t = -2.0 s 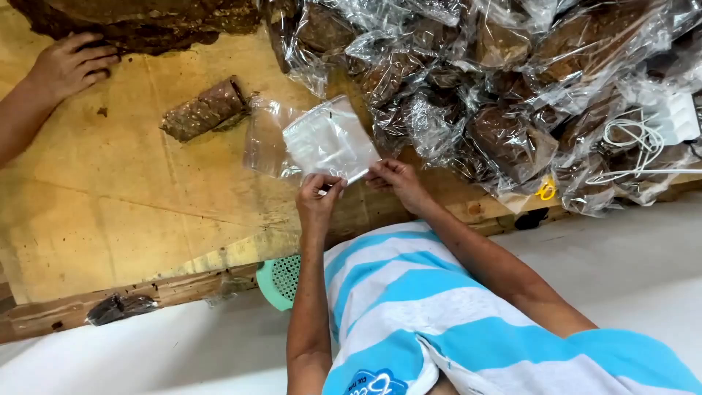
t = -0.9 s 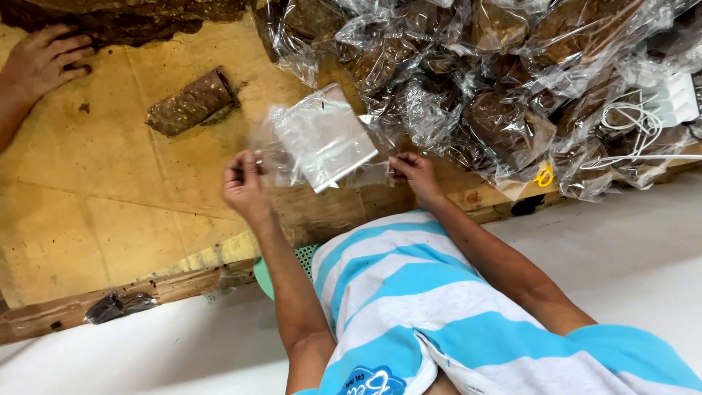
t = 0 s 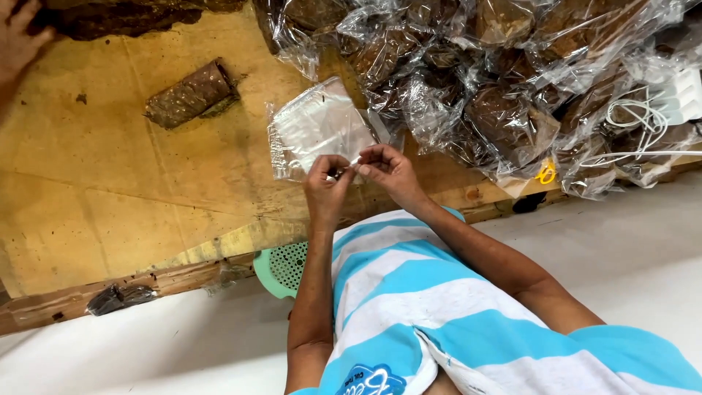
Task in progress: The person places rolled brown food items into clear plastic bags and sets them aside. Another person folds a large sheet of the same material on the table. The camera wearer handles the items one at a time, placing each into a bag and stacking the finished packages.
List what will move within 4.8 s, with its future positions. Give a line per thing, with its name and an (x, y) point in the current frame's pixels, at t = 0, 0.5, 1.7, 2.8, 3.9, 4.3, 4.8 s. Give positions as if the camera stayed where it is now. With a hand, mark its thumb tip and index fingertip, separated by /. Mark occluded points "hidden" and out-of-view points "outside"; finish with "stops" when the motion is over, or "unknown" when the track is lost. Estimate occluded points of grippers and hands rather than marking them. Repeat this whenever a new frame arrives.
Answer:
clear plastic bag: (327, 137) (335, 139) (346, 140) (341, 140) (382, 139) (385, 148) (320, 78)
left hand: (358, 166)/(348, 165) (372, 171)/(368, 163) (339, 159)/(333, 159) (385, 169)/(382, 164) (335, 142)/(334, 145) (333, 117)/(343, 130) (291, 52)/(281, 50)
right hand: (359, 168)/(362, 150) (378, 149)/(378, 151) (383, 159)/(380, 155) (365, 154)/(355, 144) (403, 87)/(382, 93) (411, 108)/(372, 102) (394, 177)/(383, 179)

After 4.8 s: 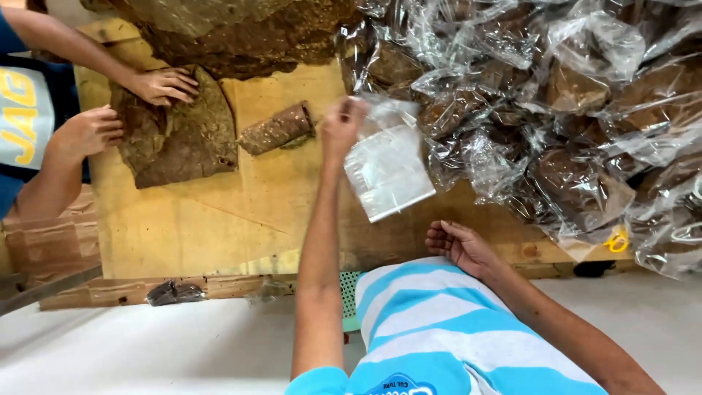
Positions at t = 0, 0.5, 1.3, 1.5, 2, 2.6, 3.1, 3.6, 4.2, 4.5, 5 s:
rolled brown leaf bundle: (276, 129) (283, 124) (277, 199) (335, 218) (357, 223) (367, 224) (371, 206) (373, 188) (380, 174) (365, 167) (380, 170)
clear plastic bag: (384, 126) (329, 119) (334, 128) (344, 137) (350, 157) (354, 171) (367, 174) (370, 170) (370, 174) (351, 172) (370, 177)
left hand: (364, 104)/(355, 101) (269, 108)/(273, 102) (299, 204)/(278, 189) (354, 223)/(335, 206) (365, 218)/(355, 212) (378, 231)/(372, 220) (362, 225)/(360, 209) (357, 216)/(358, 209) (372, 195)/(369, 186) (348, 189)/(342, 181) (378, 204)/(370, 196)
right hand: (443, 223)/(432, 223) (425, 212)/(424, 206) (361, 167)/(365, 163) (352, 172)/(355, 170) (355, 204)/(350, 203) (374, 229)/(370, 224) (377, 228)/(372, 225) (384, 230)/(380, 226) (391, 252)/(384, 249) (387, 257)/(377, 252) (401, 213)/(390, 192)

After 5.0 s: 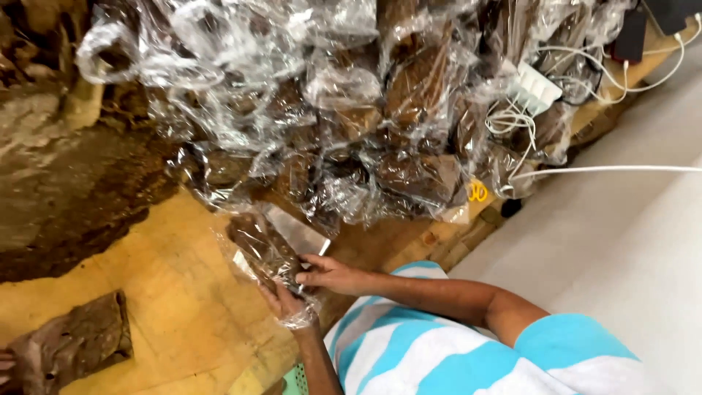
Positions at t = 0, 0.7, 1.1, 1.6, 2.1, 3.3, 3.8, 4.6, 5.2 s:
rolled brown leaf bundle: (264, 252) (283, 219) hidden hidden hidden hidden hidden hidden hidden
clear plastic bag: (267, 261) (286, 229) hidden hidden hidden hidden hidden hidden hidden
clear plastic bag: hidden hidden hidden (271, 250) (271, 250) (260, 256) (261, 258) (265, 257) (264, 262)
left hand: (289, 278)/(276, 276) (316, 287)/(297, 265) (299, 290)/(297, 272) (282, 286)/(278, 277) (292, 275)/(290, 275) (282, 274)/(279, 274) (276, 270)/(289, 279) (286, 270)/(293, 279) (294, 278)/(291, 282)
right hand: (300, 279)/(288, 264) (297, 238)/(295, 231) (268, 41)/(296, 22) (309, 233)/(301, 224) (318, 256)/(314, 252) (295, 274)/(297, 272) (292, 275)/(303, 275) (300, 277)/(309, 277) (299, 263)/(302, 260)

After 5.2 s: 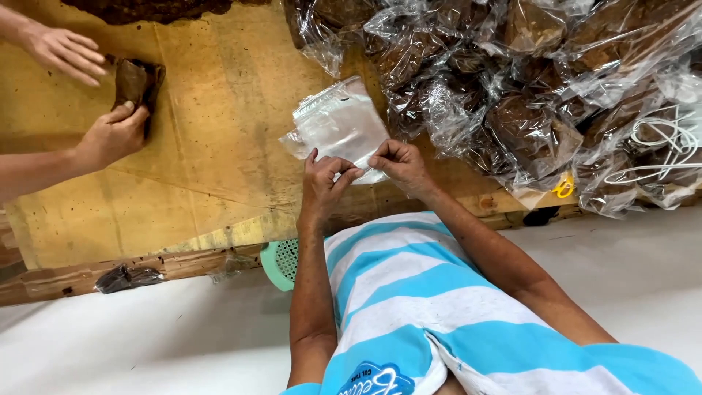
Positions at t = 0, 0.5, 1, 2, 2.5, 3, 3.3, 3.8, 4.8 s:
clear plastic bag: (338, 137) (350, 149) (354, 155) (353, 158) (361, 178) (357, 166) (351, 161) (353, 164) (385, 136)
left hand: (363, 170)/(356, 172) (355, 164)/(354, 162) (358, 161)/(357, 159) (355, 161)/(349, 153) (367, 174)/(359, 172) (335, 162)/(333, 162) (333, 162)/(333, 165) (339, 163)/(342, 166) (398, 163)/(400, 159)
right hand: (368, 158)/(371, 157) (396, 128)/(378, 158) (363, 164)/(372, 162) (370, 163)/(373, 162) (365, 168)/(371, 170) (372, 152)/(373, 164) (356, 171)/(367, 158) (357, 169)/(363, 155) (368, 145)/(373, 110)

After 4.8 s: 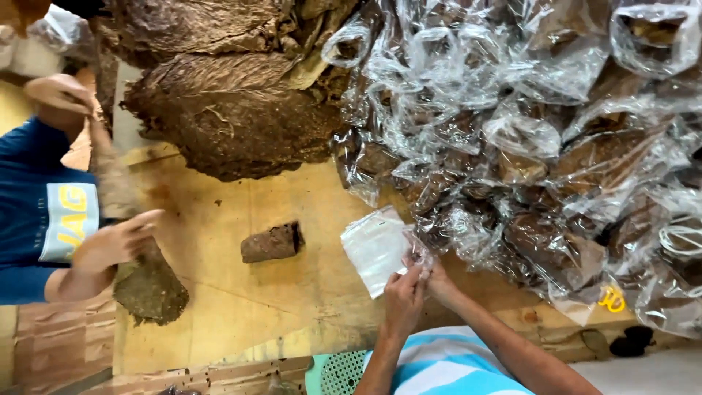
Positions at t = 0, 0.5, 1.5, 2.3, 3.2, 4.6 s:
rolled brown leaf bundle: (271, 242) (271, 242) (271, 242) (278, 241) (369, 298) (405, 271)
clear plastic bag: (415, 252) (437, 259) (425, 272) (382, 252) (373, 240) (421, 229)
left hand: (424, 275)/(427, 272) (463, 300)/(466, 293) (397, 248)/(393, 245) (277, 256)/(274, 223) (375, 313)/(362, 286) (411, 303)/(401, 282)
right hand: (402, 261)/(405, 232) (439, 227)/(419, 222) (419, 246)/(405, 235) (443, 292)/(442, 281) (378, 272)/(380, 269) (406, 285)/(399, 274)

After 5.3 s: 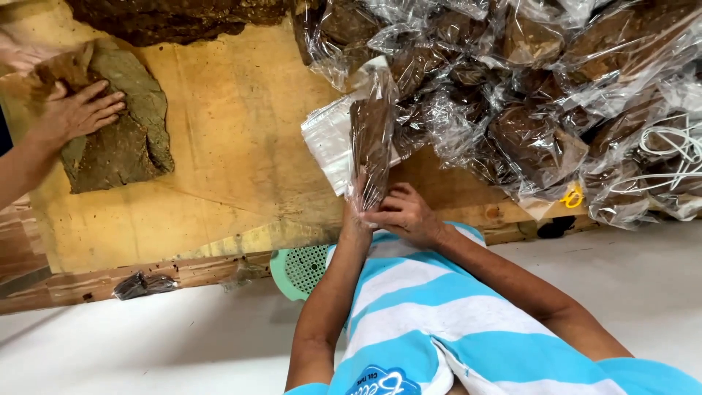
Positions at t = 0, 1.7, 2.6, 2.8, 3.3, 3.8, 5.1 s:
clear plastic bag: hidden (357, 143) (348, 142) (350, 144) (350, 143) (350, 145) (354, 157)
left hand: (364, 171)/(374, 165) (374, 188)/(378, 176) (348, 174)/(347, 175) (351, 182)/(349, 181) (357, 180)/(356, 181) (358, 181)/(357, 181) (362, 169)/(355, 165)

